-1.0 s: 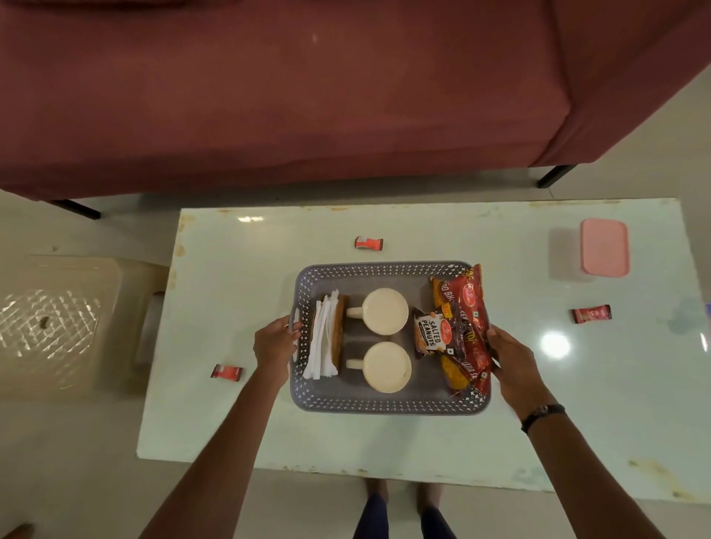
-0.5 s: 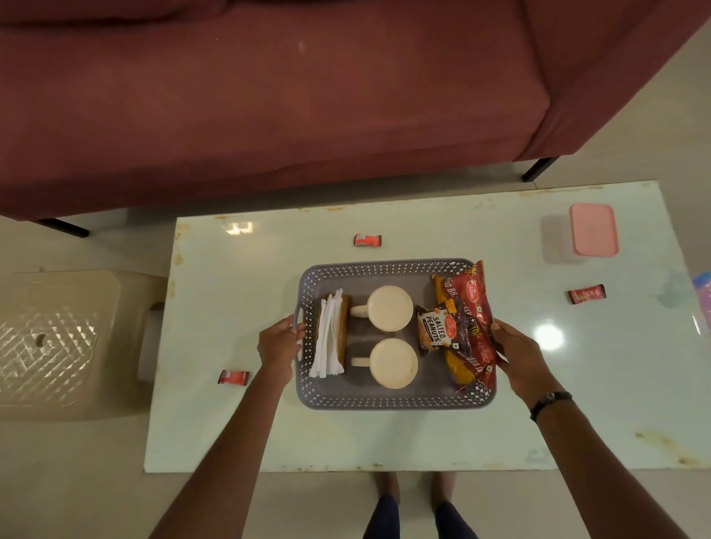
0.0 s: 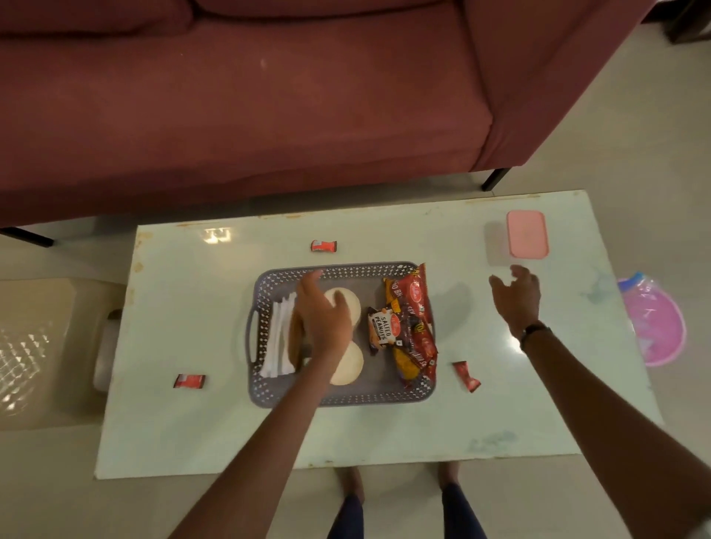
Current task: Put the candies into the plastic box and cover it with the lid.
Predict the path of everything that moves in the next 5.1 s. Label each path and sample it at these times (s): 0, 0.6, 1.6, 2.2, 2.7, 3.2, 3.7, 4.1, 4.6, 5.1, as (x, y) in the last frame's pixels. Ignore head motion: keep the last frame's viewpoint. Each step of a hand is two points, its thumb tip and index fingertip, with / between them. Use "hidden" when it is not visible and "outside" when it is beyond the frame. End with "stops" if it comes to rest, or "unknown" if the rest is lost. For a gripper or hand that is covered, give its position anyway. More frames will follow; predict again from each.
clear plastic box: (524, 238) (520, 236) (488, 311) (479, 302) (475, 298) stops
pink plastic lid: (528, 233) (522, 231) (512, 305) (552, 328) (557, 344) stops
red wrapped candy: (524, 293) (524, 293) (524, 293) (524, 293) (524, 293) (523, 295) (483, 286) stops
red wrapped candy: (467, 376) (467, 376) (467, 376) (467, 376) (468, 369) (469, 362) (475, 298) (481, 299) (487, 300) (492, 301)
red wrapped candy: (323, 246) (323, 246) (323, 246) (323, 246) (323, 246) (323, 246) (323, 246) (323, 246) (317, 247) (294, 244)
left hand: (336, 290)/(321, 269) (475, 283)/(461, 268) (458, 287)/(475, 299) (482, 296)/(463, 292) (482, 353)/(467, 334) (477, 360)/(480, 354) (498, 297)/(492, 292) (428, 277)/(428, 267) (252, 298)/(254, 287) (190, 372)/(176, 375)
right hand: (492, 278)/(511, 270) (503, 244)/(533, 218) (520, 310)/(508, 284) (564, 332)/(550, 320) (578, 344)/(592, 337) (532, 295)/(521, 292) (525, 295)/(523, 273) (450, 255)/(445, 241) (322, 249)/(307, 237) (281, 246)/(277, 245)

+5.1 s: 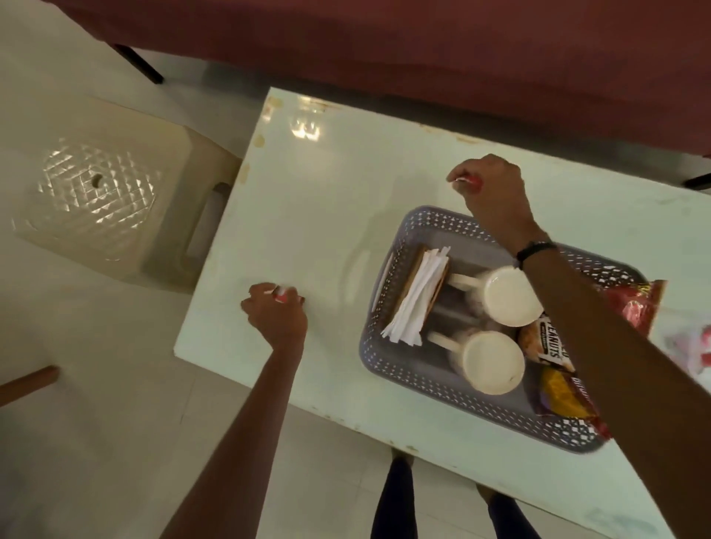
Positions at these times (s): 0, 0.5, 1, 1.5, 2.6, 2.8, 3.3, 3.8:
clear plastic box: (691, 347) (691, 347) (691, 347) (691, 347) (704, 359) (693, 357) (690, 358) (633, 365)
pink plastic lid: outside outside outside outside (654, 341) (650, 343) (647, 347) (588, 349)
red wrapped candy: (470, 181) (475, 250) outside outside hidden hidden hidden hidden
red wrapped candy: (284, 296) (337, 273) (701, 317) outside hidden hidden hidden hidden
left hand: (292, 291)/(276, 287) (347, 274)/(337, 272) outside/(696, 310) outside outside/(705, 329) outside/(702, 338) (710, 357)/(694, 350) (696, 428)/(706, 375)
right hand: (459, 179)/(451, 175) (464, 246)/(459, 236) outside outside outside outside outside (693, 387)/(699, 358)

